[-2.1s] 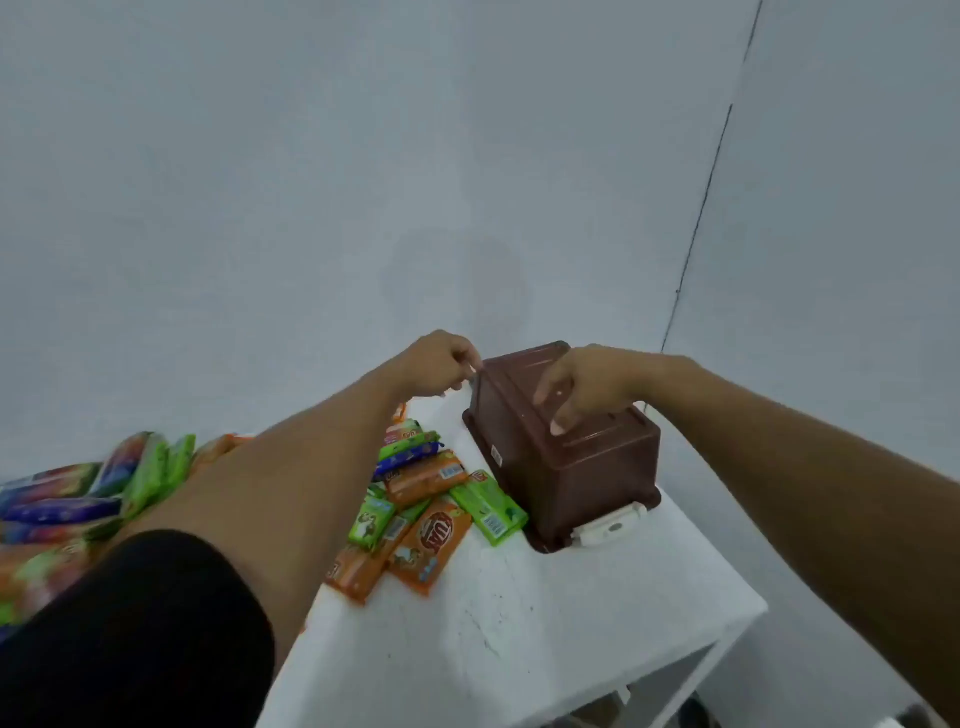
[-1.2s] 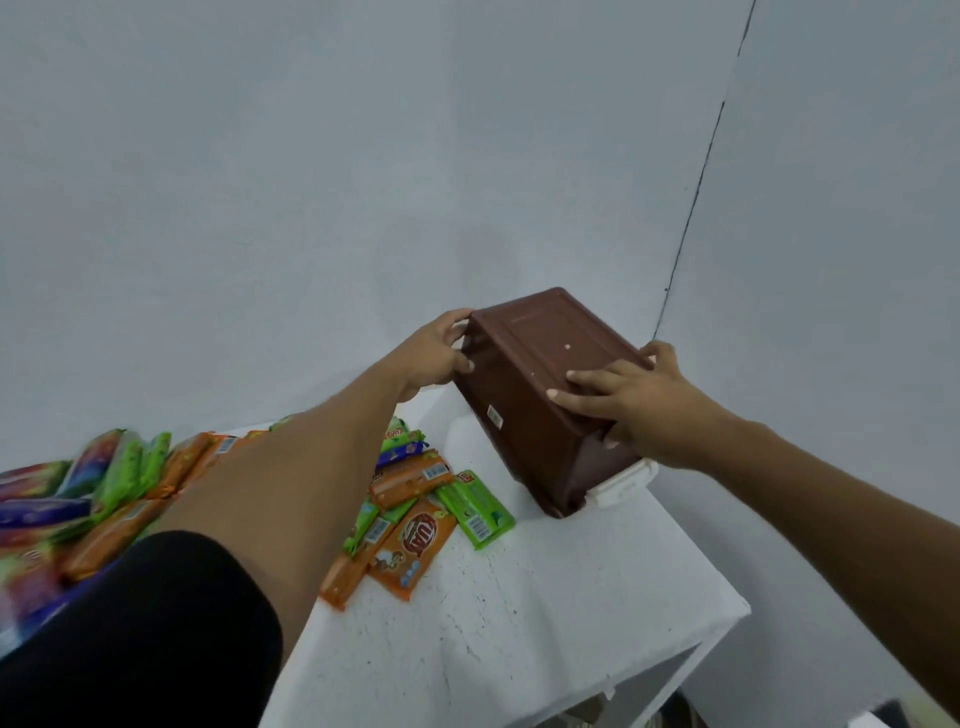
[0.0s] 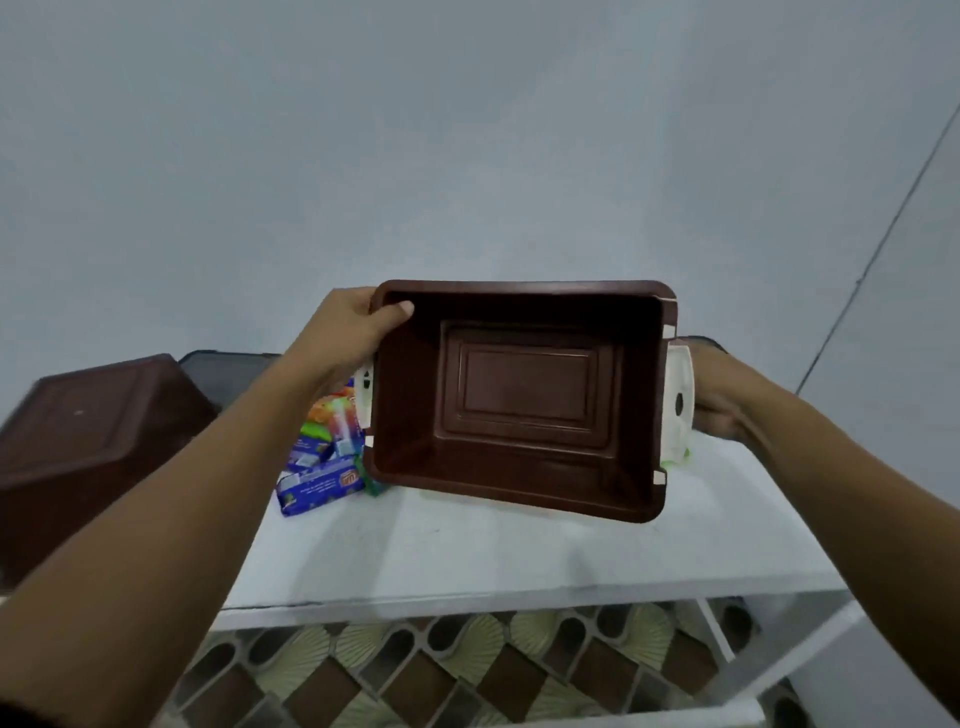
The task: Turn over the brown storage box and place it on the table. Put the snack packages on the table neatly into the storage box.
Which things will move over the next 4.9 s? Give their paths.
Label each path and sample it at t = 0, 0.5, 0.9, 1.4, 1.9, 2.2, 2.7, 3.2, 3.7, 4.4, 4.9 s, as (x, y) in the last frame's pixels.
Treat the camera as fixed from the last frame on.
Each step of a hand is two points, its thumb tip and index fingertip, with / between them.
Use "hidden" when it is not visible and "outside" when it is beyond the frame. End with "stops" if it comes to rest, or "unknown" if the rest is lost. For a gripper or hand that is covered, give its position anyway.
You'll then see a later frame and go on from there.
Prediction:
brown storage box: (521, 398) (453, 496) (456, 518) (463, 498) stops
orange snack package: hidden (462, 379) (462, 379) (462, 379) (462, 379) (462, 379) (462, 379) (469, 378) (451, 351) (405, 440) (442, 492)
green snack package: (529, 407) (529, 407) (529, 407) (529, 407) (529, 407) (529, 407) (529, 407) (513, 408) (509, 360) (488, 439) (473, 494)
left hand: (408, 307)/(415, 312) (356, 402)/(350, 425) (362, 425)/(353, 431) (351, 395)/(361, 410) (382, 372)/(373, 382) (450, 353)/(445, 357) (471, 370)/(472, 370) (473, 400)/(463, 375) (461, 355)/(452, 344) (420, 464)/(422, 421) (428, 519)/(436, 472)
right hand: (636, 373)/(651, 379) (569, 403)/(553, 427) (566, 439)/(553, 476) (576, 428)/(558, 461) (579, 401)/(577, 401) (562, 366)/(556, 365) (527, 386)/(530, 384) (524, 412)/(532, 399) (515, 382)/(507, 352) (481, 473)/(475, 434) (491, 521)/(474, 490)

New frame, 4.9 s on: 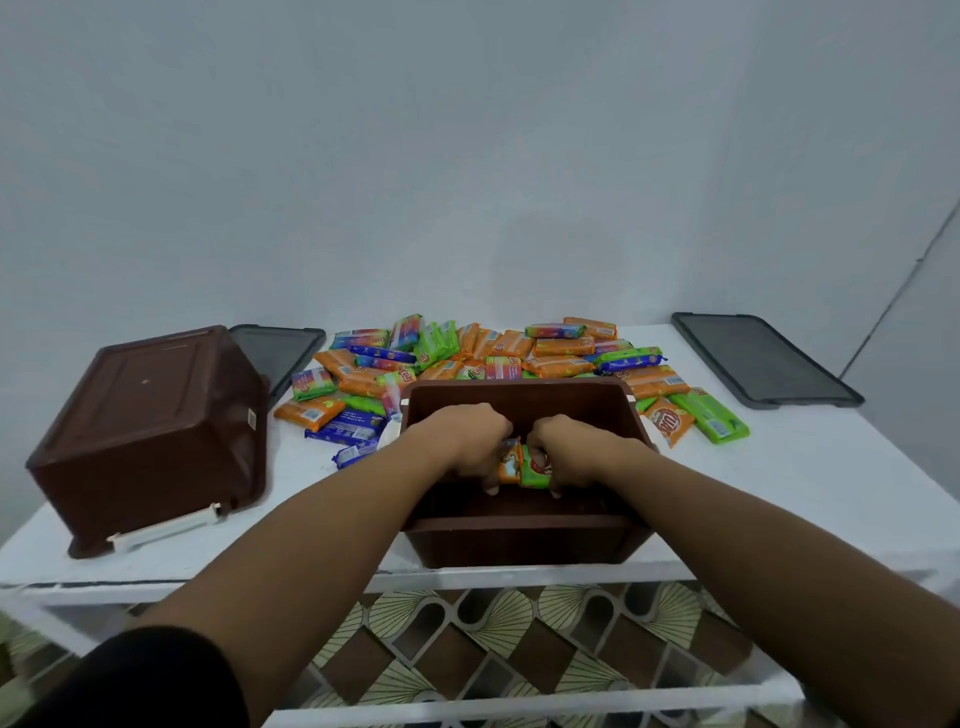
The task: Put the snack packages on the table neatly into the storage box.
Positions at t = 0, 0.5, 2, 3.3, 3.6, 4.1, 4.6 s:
orange snack package: (502, 465) (503, 472) (479, 470) stops
green snack package: (537, 467) (539, 470) (559, 465) stops
blue snack package: (630, 363) (630, 363) (630, 363) (627, 339) (594, 320) (551, 332) (507, 427)
green snack package: (627, 354) (627, 354) (627, 354) (644, 347) (643, 317) (596, 328) (555, 433)
left hand: (494, 491)/(498, 445) (497, 487)/(507, 444) (612, 335)/(595, 335) (621, 332)/(614, 322) (598, 309)/(594, 305) (553, 366)/(549, 318) (504, 459)/(501, 414)
right hand: (556, 494)/(541, 462) (560, 498)/(542, 467) (639, 324)/(635, 324) (647, 327)/(637, 331) (639, 297)/(641, 307) (602, 358)/(583, 306) (566, 468)/(544, 410)

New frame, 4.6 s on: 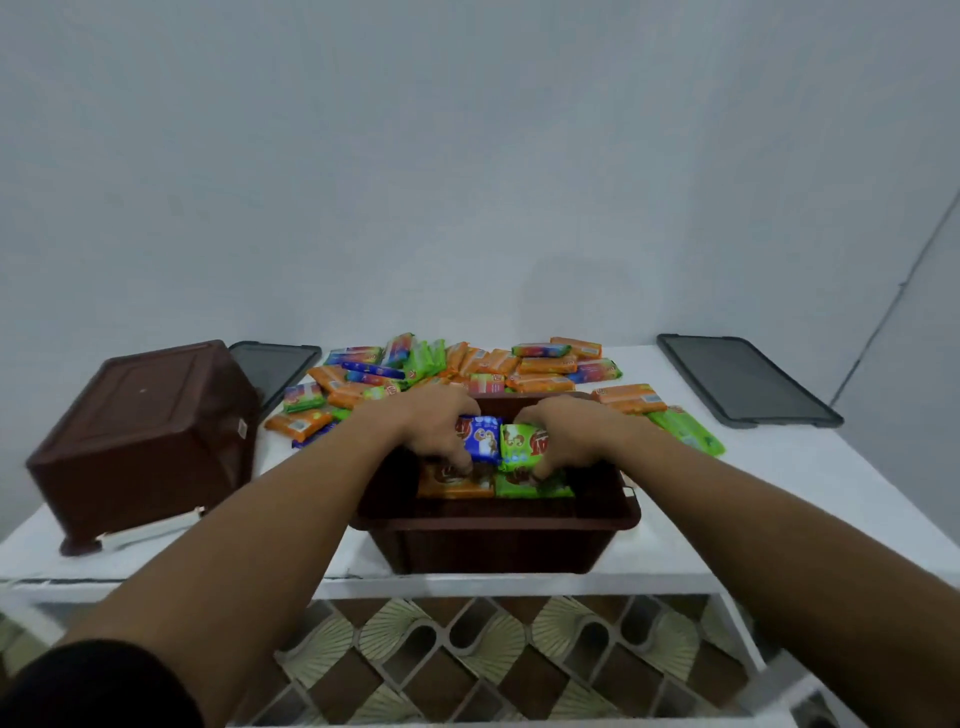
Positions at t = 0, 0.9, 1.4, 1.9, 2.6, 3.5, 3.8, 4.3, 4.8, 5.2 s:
blue snack package: (477, 438) (478, 471) (474, 470) stops
green snack package: (526, 446) (515, 468) (513, 468) (532, 471) stops
orange snack package: (629, 398) (629, 398) (629, 398) (629, 398) (629, 398) (636, 400) (637, 400) (615, 362) (546, 365) (458, 455)
green snack package: (687, 431) (687, 431) (687, 431) (687, 431) (687, 431) (691, 436) (693, 438) (692, 387) (619, 371) (560, 454)
left hand: (471, 469)/(473, 426) (470, 497)/(480, 438) (456, 474)/(454, 463) (474, 453)/(474, 443) (589, 348)/(585, 351) (646, 404)/(640, 397) (644, 416)/(638, 394) (631, 352)/(630, 346) (586, 376)/(567, 352) (466, 442)/(492, 446)
right hand: (532, 478)/(516, 423) (526, 500)/(517, 438) (524, 484)/(521, 465) (510, 453)/(509, 448) (633, 345)/(627, 341) (679, 435)/(689, 415) (676, 442)/(680, 421) (696, 371)/(698, 379) (602, 396)/(596, 356) (538, 485)/(528, 450)

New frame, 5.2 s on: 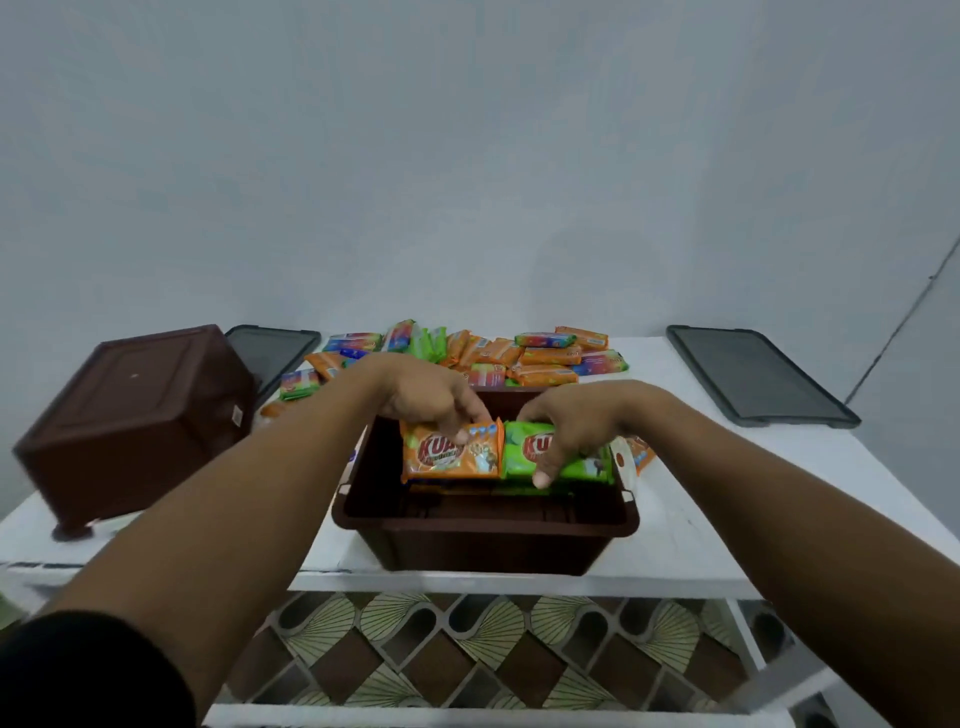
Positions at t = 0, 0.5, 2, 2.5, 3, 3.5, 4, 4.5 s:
orange snack package: (451, 450) (449, 506) (452, 527) stops
green snack package: (557, 453) (533, 508) (535, 526) stops
orange snack package: (543, 375) (543, 375) hidden hidden hidden (556, 373) (553, 372) (562, 334)
rainbow snack package: (600, 362) (600, 362) (600, 362) (600, 362) (600, 362) (597, 361) (587, 369) (614, 339)
left hand: (460, 438)/(487, 442) (449, 508)/(464, 506) (537, 400)/(529, 402) (603, 362)/(607, 366) (596, 364)/(599, 370) (553, 368)/(547, 355) (559, 386)/(541, 356) (567, 329)/(562, 331)
right hand: (532, 486)/(524, 447) (533, 513)/(515, 499) (553, 404)/(546, 399) (633, 372)/(627, 370) (655, 385)/(637, 370) (618, 366)/(597, 355) (606, 380)/(597, 362) (614, 331)/(615, 334)

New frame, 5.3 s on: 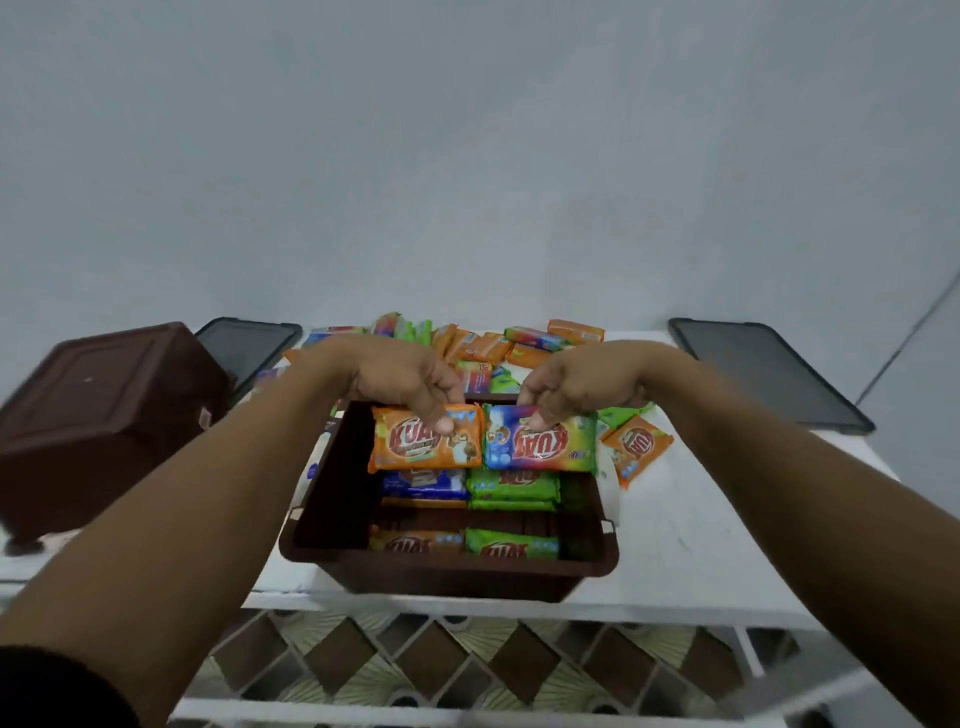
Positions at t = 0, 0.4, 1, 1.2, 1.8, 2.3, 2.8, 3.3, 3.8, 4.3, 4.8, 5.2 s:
orange snack package: (426, 438) (400, 511) (412, 529) (411, 530) (413, 536) stops
rainbow snack package: (540, 440) (512, 516) (503, 533) (503, 534) (499, 540) (510, 545) stops
rainbow snack package: (534, 338) (534, 338) (534, 338) (534, 338) (534, 338) (534, 338) (534, 338) (542, 339) (541, 352) (524, 307) (466, 348) (427, 435)
orange snack package: (576, 332) (576, 332) (576, 332) (576, 332) (576, 332) (576, 332) (576, 332) (568, 331) (566, 341) (585, 321) (554, 349) (524, 443)
left hand: (444, 428)/(452, 425) (426, 498)/(432, 495) (423, 513)/(446, 512) (412, 507)/(444, 515) (413, 526)/(450, 522) (484, 364)/(479, 362) (525, 296)/(538, 297) (538, 333)/(547, 317) (538, 350)/(542, 340) (534, 299)/(527, 302) (474, 333)/(479, 340) (427, 422)/(438, 415)
right hand: (534, 421)/(526, 415) (499, 501)/(490, 498) (490, 523)/(489, 523) (488, 528)/(484, 526) (479, 537)/(468, 525) (542, 362)/(542, 360) (599, 308)/(598, 308) (579, 325)/(575, 320) (582, 344)/(571, 322) (594, 313)/(586, 317) (540, 334)/(536, 340) (505, 433)/(505, 423)

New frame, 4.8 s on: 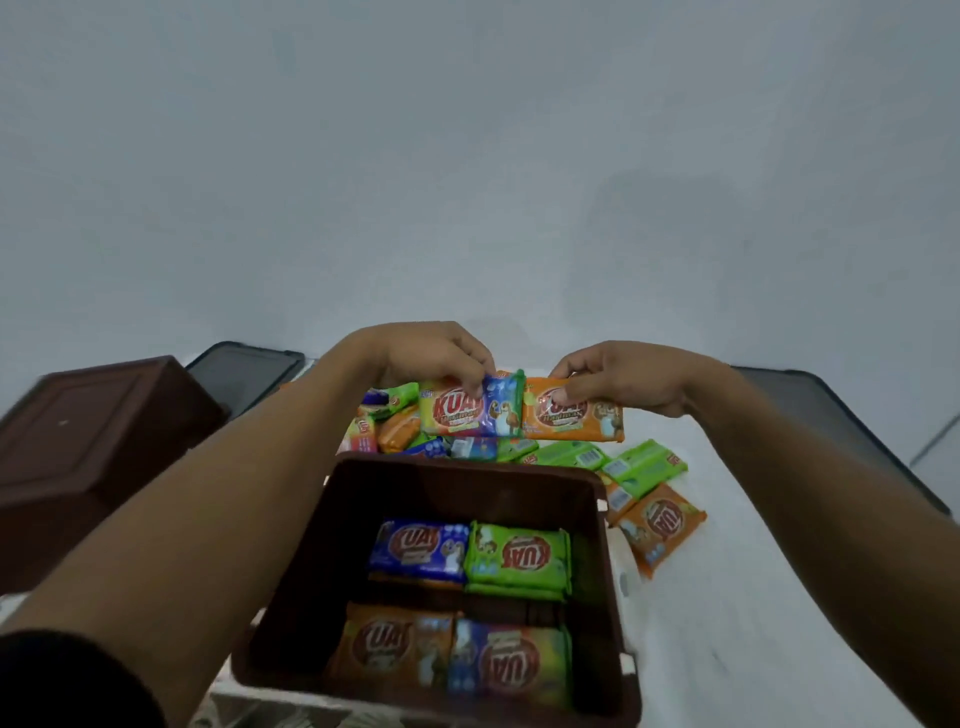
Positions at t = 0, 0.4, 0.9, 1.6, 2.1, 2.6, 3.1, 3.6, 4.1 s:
rainbow snack package: (471, 405) (419, 509) (422, 533) (427, 545) stops
orange snack package: (571, 410) (528, 528) (517, 546) stops
left hand: (478, 396)/(485, 401) (418, 503)/(432, 491) (426, 521)/(440, 512) (432, 518)/(431, 521) (415, 570)/(431, 538) (422, 486)/(429, 491) (479, 377)/(482, 375) (510, 369)/(521, 374) (520, 407)/(501, 390)
right hand: (555, 399)/(550, 403) (509, 521)/(509, 505) (506, 529)/(494, 508) (500, 534)/(501, 522) (501, 575)/(489, 530) (485, 531)/(477, 498) (551, 376)/(547, 376) (580, 383)/(573, 388) (557, 419)/(556, 394)

